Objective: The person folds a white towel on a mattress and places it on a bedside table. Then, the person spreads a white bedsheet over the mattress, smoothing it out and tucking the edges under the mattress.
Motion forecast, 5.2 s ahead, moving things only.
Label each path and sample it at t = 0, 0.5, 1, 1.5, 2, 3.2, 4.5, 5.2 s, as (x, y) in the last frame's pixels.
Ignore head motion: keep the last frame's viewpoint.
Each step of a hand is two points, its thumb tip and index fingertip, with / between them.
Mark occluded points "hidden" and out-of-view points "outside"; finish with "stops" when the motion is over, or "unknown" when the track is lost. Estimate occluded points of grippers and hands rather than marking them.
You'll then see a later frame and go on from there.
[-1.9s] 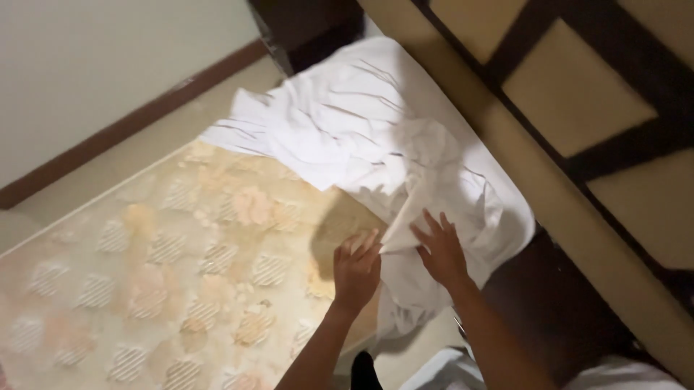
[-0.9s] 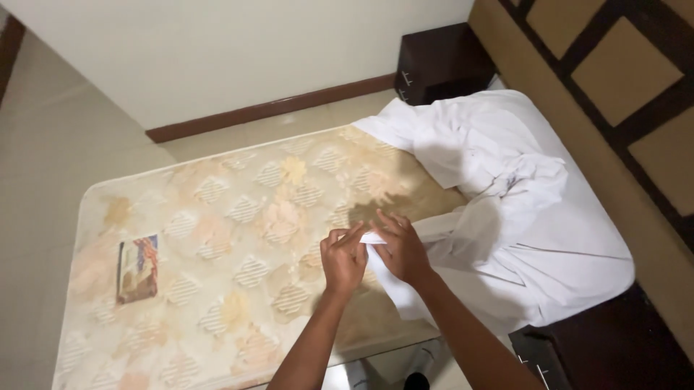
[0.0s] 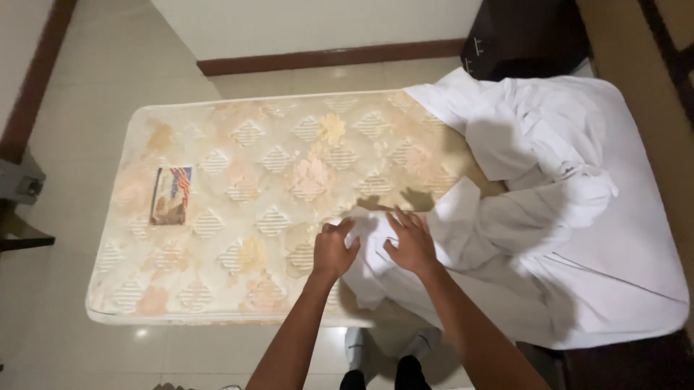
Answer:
white bedsheet: (531, 211) (481, 187) (484, 203) (488, 207) (548, 224) (521, 304) (381, 264) (376, 271)
left hand: (356, 240)/(352, 222) (369, 234)/(367, 218) (368, 230)/(370, 228) (393, 243)/(392, 242) (423, 267)/(436, 247) (340, 348)/(349, 340) (216, 280)/(237, 245) (186, 228)/(199, 228)
right hand: (387, 242)/(386, 213) (415, 240)/(421, 218) (394, 253)/(399, 229) (395, 248)/(403, 235) (440, 269)/(439, 254) (365, 344)/(382, 332) (231, 290)/(241, 269) (286, 307)/(295, 299)

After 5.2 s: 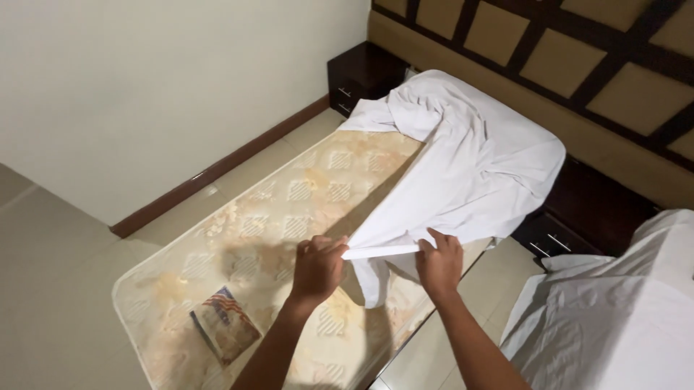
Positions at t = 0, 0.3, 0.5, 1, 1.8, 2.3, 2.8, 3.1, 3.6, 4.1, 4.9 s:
white bedsheet: (455, 168) (451, 170) (448, 167) (447, 162) (438, 162) (449, 162) (445, 168) (438, 167) (437, 165) (432, 174) (402, 219)
left hand: (341, 257)/(348, 249) (319, 258)/(319, 240) (363, 281)/(356, 243) (340, 265)/(345, 253) (345, 278)/(345, 253) (338, 272)/(347, 259) (341, 270)/(344, 258) (392, 301)/(384, 264) (395, 283)/(401, 264) (394, 306)/(403, 291) (375, 319)/(384, 305)
right hand: (422, 254)/(422, 244) (400, 260)/(394, 248) (364, 269)/(357, 256) (366, 260)/(368, 249) (348, 273)/(342, 263) (395, 263)/(393, 251) (413, 274)/(405, 255) (410, 284)/(402, 264) (416, 292)/(412, 274) (432, 299)/(428, 285) (441, 341)/(439, 323)

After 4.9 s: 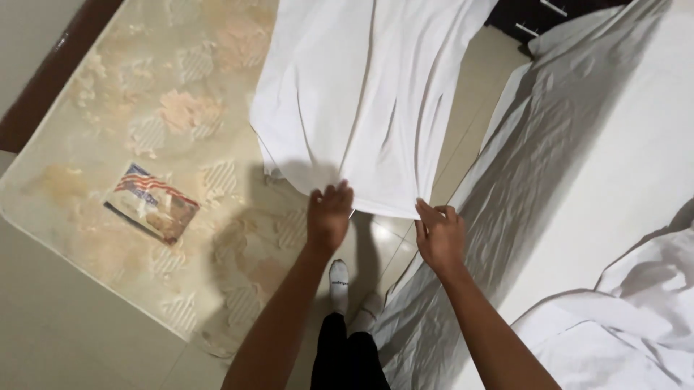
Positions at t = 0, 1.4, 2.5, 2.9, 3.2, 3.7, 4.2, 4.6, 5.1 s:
white bedsheet: (369, 76) (390, 46) (403, 2) (379, 19) (412, 5) (393, 30) (407, 56) (404, 37) (332, 49)
left hand: (342, 207)/(351, 191) (254, 199)/(253, 178) (279, 216)/(274, 193) (234, 212)/(234, 193) (271, 237)/(273, 218) (236, 209)/(232, 186) (253, 249)/(256, 223) (255, 239)/(246, 216) (139, 272)/(126, 246)
right hand: (418, 223)/(417, 204) (372, 249)/(368, 234) (305, 263)/(292, 238) (330, 250)/(325, 226) (292, 248)/(286, 224) (268, 278)/(255, 258) (266, 278)/(277, 222) (265, 269)/(252, 242) (237, 294)/(246, 261)

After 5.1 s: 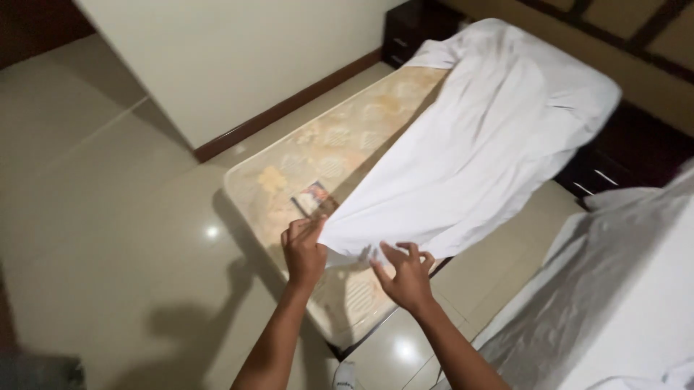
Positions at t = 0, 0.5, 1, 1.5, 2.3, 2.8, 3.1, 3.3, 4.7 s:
white bedsheet: (477, 135) (481, 143) (462, 148) (450, 139) (441, 136) (424, 135) (430, 137) (436, 133) (462, 148)
left hand: (316, 237)/(320, 217) (310, 294)/(321, 269) (285, 287)/(282, 272) (289, 287)/(289, 272) (286, 275)/(291, 252) (281, 280)/(280, 267) (290, 292)/(291, 274) (298, 295)/(302, 276) (378, 275)/(387, 259)
right hand: (372, 268)/(382, 248) (352, 257)/(343, 240) (329, 268)/(320, 256) (313, 282)/(301, 259) (320, 289)/(297, 266) (312, 268)/(304, 243) (335, 270)/(322, 251) (353, 275)/(341, 256) (382, 288)/(402, 263)

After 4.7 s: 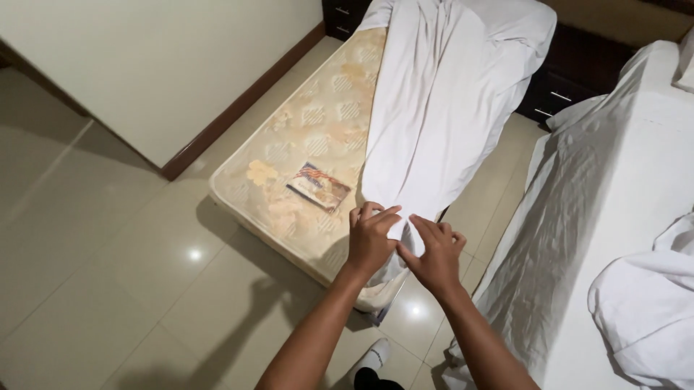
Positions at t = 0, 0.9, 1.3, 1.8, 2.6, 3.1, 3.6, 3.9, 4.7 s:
white bedsheet: (445, 97) (447, 98) (431, 99) (406, 83) (415, 86) (401, 88) (403, 72) (400, 75) (396, 82)
left hand: (394, 235)/(399, 218) (403, 204)/(413, 195) (406, 211)/(414, 203) (383, 187)/(389, 180) (383, 193)/(394, 172) (339, 164)/(345, 143) (352, 180)/(367, 160) (359, 164)/(363, 145) (319, 131)/(327, 120)
right hand: (401, 245)/(414, 217) (449, 225)/(451, 214) (424, 217)/(421, 203) (422, 211)/(423, 196) (392, 213)/(394, 200) (429, 217)/(432, 209) (349, 201)/(370, 174) (362, 193)/(362, 184) (412, 207)/(414, 199)

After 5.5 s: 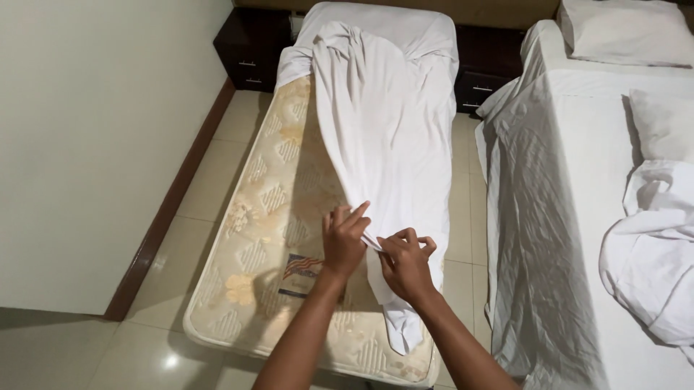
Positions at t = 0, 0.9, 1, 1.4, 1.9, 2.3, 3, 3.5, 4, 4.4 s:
white bedsheet: (385, 130) (388, 138) (389, 138) (389, 137) (374, 142) (384, 142) (386, 142) (377, 146) (379, 145) (388, 144)
left hand: (365, 226)/(368, 219) (336, 229)/(343, 223) (365, 249)/(362, 239) (353, 245)/(359, 237) (281, 225)/(285, 209) (304, 247)/(313, 234) (343, 257)/(347, 244) (288, 230)/(294, 215) (321, 259)/(326, 245) (365, 288)/(365, 284)
right hand: (383, 255)/(375, 242) (399, 260)/(405, 238) (373, 279)/(380, 240) (377, 276)/(369, 269) (406, 276)/(397, 267) (433, 252)/(429, 242) (370, 270)/(361, 259) (411, 281)/(398, 263) (423, 283)/(415, 266) (377, 299)/(372, 286)

